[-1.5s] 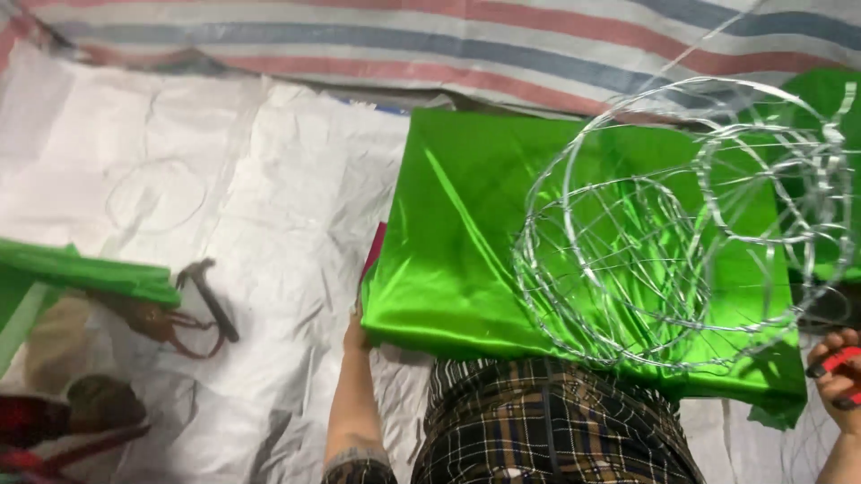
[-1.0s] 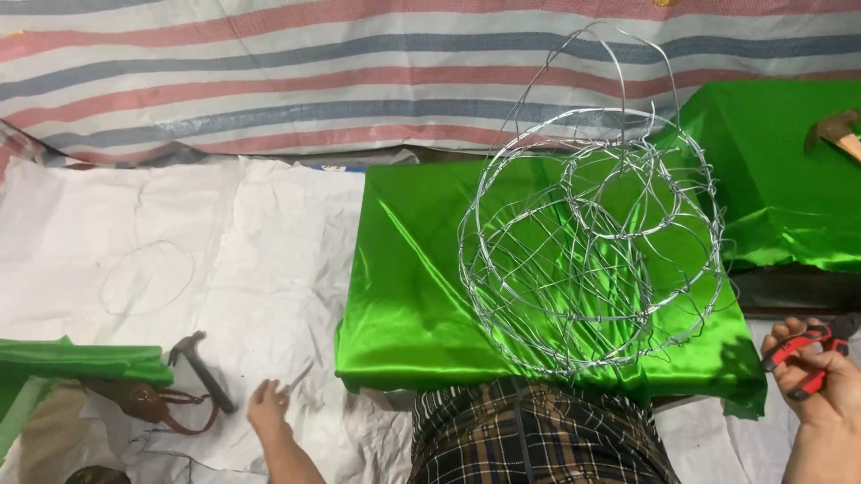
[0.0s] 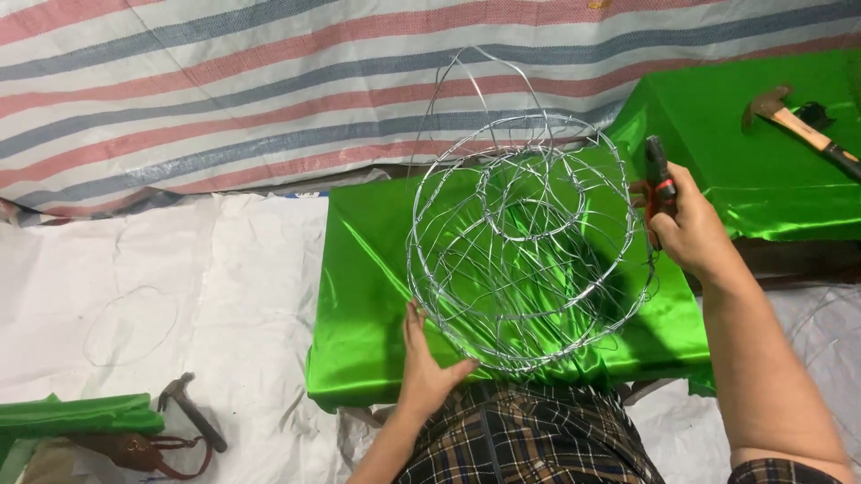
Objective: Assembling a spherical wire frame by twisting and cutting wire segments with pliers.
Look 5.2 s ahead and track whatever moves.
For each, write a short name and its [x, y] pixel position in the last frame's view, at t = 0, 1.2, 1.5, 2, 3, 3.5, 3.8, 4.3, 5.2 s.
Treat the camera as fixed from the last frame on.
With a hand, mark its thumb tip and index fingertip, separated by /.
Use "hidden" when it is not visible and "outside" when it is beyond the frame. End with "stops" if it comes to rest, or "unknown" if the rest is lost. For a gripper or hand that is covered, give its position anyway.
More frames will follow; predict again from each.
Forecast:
spherical silver wire frame: [531, 242] [487, 236] [469, 237] [474, 238] [498, 243] stops
red and black pliers: [659, 188] [553, 195] [520, 171] [507, 171] [532, 182] [521, 172] [523, 183] [529, 188] [587, 170]
left hand: [484, 361]/[405, 303] [373, 182]/[383, 179] [342, 180]/[342, 170] [478, 258]/[443, 218] [521, 284]/[493, 215] [524, 287]/[493, 218] [526, 287]/[494, 218] [529, 285]/[499, 218] [518, 276]/[478, 215]
right hand: [662, 219]/[649, 169] [589, 192]/[552, 171] [543, 168]/[514, 152] [550, 164]/[500, 150] [578, 181]/[522, 165] [560, 140]/[507, 157] [560, 148]/[516, 165] [600, 169]/[530, 172] [628, 161]/[592, 143]

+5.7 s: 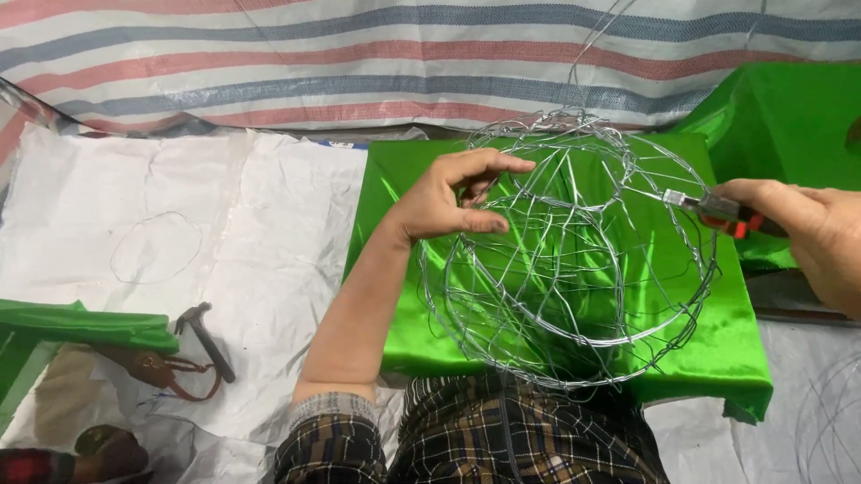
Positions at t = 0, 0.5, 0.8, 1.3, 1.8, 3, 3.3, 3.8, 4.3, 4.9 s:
spherical silver wire frame: [568, 249] [563, 253] [560, 253] [568, 253] [563, 252] [577, 237] [579, 244] [582, 244] [579, 185] [552, 166]
red and black pliers: [724, 211] [688, 223] [675, 241] [650, 224] [576, 221] [767, 298] [688, 292] [629, 264] stops
left hand: [508, 228]/[526, 170] [537, 224]/[546, 198] [530, 224]/[532, 207] [570, 237]/[538, 207] [568, 246]/[537, 210] [411, 252]/[403, 218] [419, 313]/[414, 279] [429, 304]/[419, 281] [434, 256]/[416, 230] [453, 245]/[425, 218]
right hand: [787, 227]/[726, 188] [751, 262]/[716, 206] [732, 269]/[701, 216] [737, 228]/[674, 182] [717, 218]/[639, 183] [781, 323]/[775, 280] [712, 313]/[703, 286] [693, 281]/[695, 258] [703, 207]/[691, 184] [665, 175]/[650, 156]

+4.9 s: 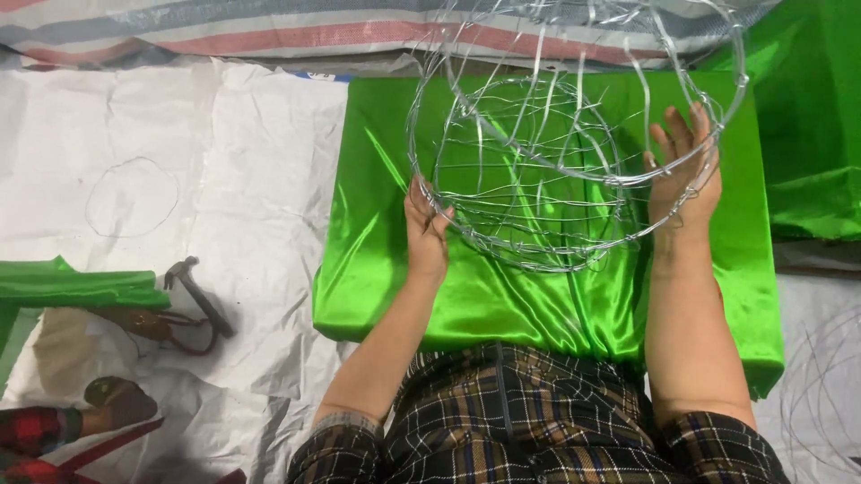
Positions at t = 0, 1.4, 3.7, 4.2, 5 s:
spherical silver wire frame: [572, 114] [612, 120] [626, 152] [614, 156] [624, 153]
left hand: [452, 211]/[419, 178] [491, 247]/[447, 195] [520, 221]/[517, 168] [516, 203]/[514, 183] [508, 192]/[516, 185]
right hand: [715, 132]/[696, 104] [735, 213]/[731, 178] [677, 268]/[727, 215] [662, 239]/[654, 224] [660, 242]/[652, 236]

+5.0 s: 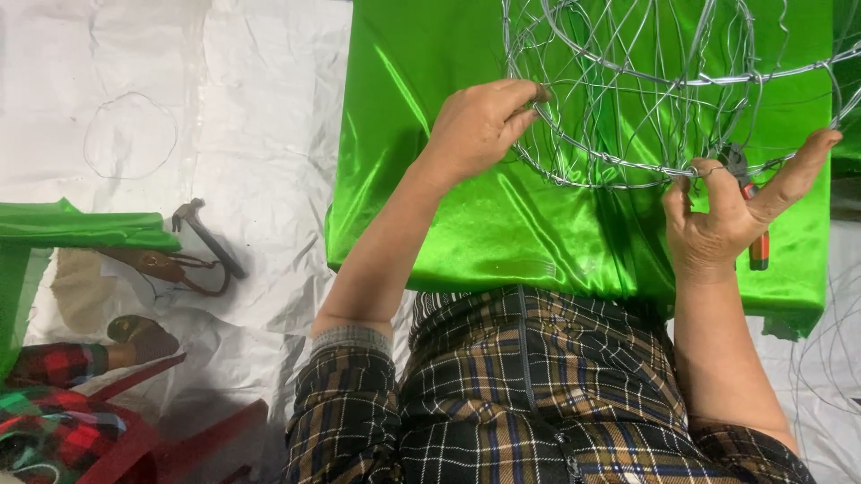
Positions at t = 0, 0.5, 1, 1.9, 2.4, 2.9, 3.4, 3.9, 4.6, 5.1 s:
spherical silver wire frame: [670, 65] [671, 64] [673, 59] [724, 19] [712, 1] [717, 33] [702, 22] [687, 12] [706, 5] [705, 2]
red and black pliers: [748, 199] [748, 199] [748, 199] [748, 199] [748, 199] [748, 199] [744, 173] [757, 207] [686, 237] [646, 226]
left hand: [532, 112]/[542, 103] [543, 119]/[509, 56] [605, 106]/[595, 92] outside outside outside/[715, 2] outside/[649, 1] outside outside [711, 13]/[684, 25]
right hand: [700, 170]/[693, 162] [702, 171]/[702, 166] [787, 121]/[801, 98] [643, 144]/[627, 133] [632, 118]/[624, 119] [625, 158]/[610, 147] [680, 218]/[743, 169] [738, 245]/[746, 188] [642, 270]/[631, 214] [626, 264]/[617, 252]

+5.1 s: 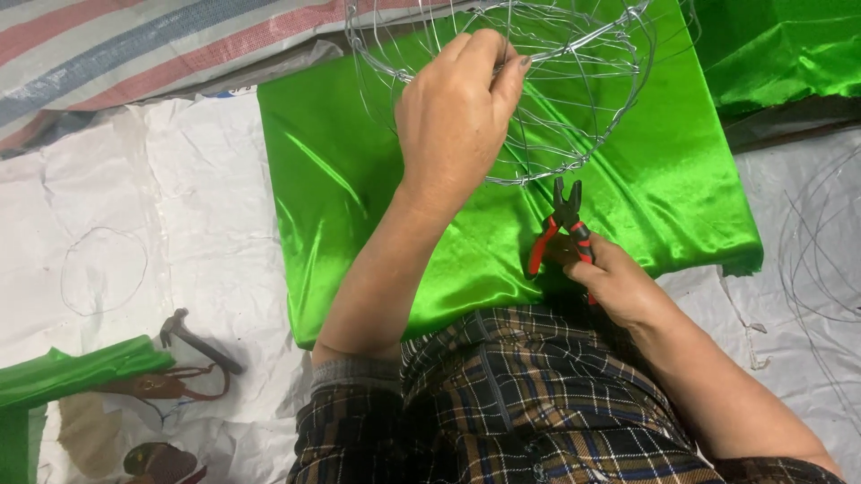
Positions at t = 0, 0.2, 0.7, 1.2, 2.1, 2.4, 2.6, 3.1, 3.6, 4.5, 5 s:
spherical silver wire frame: [511, 54] [513, 50] outside [501, 35] [483, 86] [482, 89] [479, 89] [485, 93] [496, 93] [494, 104] [483, 118]
red and black pliers: [565, 231] [570, 230] [560, 229] [534, 267] [519, 231] [512, 229] [510, 231] [514, 233] [516, 231] [527, 260] [570, 260]
left hand: [520, 61]/[504, 74] [528, 62]/[511, 74] [507, 79]/[501, 86] [499, 92]/[489, 93] [493, 91]/[475, 98] [488, 91]/[472, 95] [486, 92]/[468, 99] [487, 94]/[468, 100] [499, 100]/[481, 103] [504, 107]/[481, 116] [428, 169]/[422, 162]
right hand: [570, 266]/[560, 256] [568, 263]/[555, 246] [553, 264]/[553, 254] [555, 304]/[536, 275] [540, 271]/[519, 246] [533, 273]/[509, 228] [530, 273]/[504, 227] [530, 266]/[503, 236] [531, 264]/[503, 224] [559, 296]/[532, 246] [591, 290]/[561, 248]

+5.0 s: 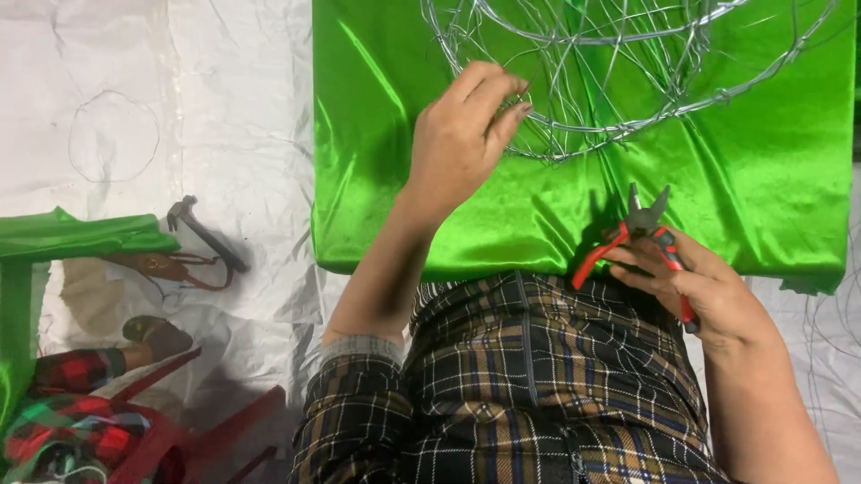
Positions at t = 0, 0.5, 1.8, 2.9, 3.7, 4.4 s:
spherical silver wire frame: [619, 47] [610, 29] outside outside outside outside
red and black pliers: [640, 242] [647, 227] [634, 234] [593, 215] stops
left hand: [526, 100]/[520, 89] [499, 167]/[483, 133] [482, 142]/[444, 101] [442, 54]/[423, 52] [351, 63]/[367, 58] [367, 87]/[369, 54]
right hand: [655, 279]/[629, 226] [655, 274]/[627, 218] [658, 285]/[622, 216] [617, 235]/[619, 184] [849, 113]/outside outside

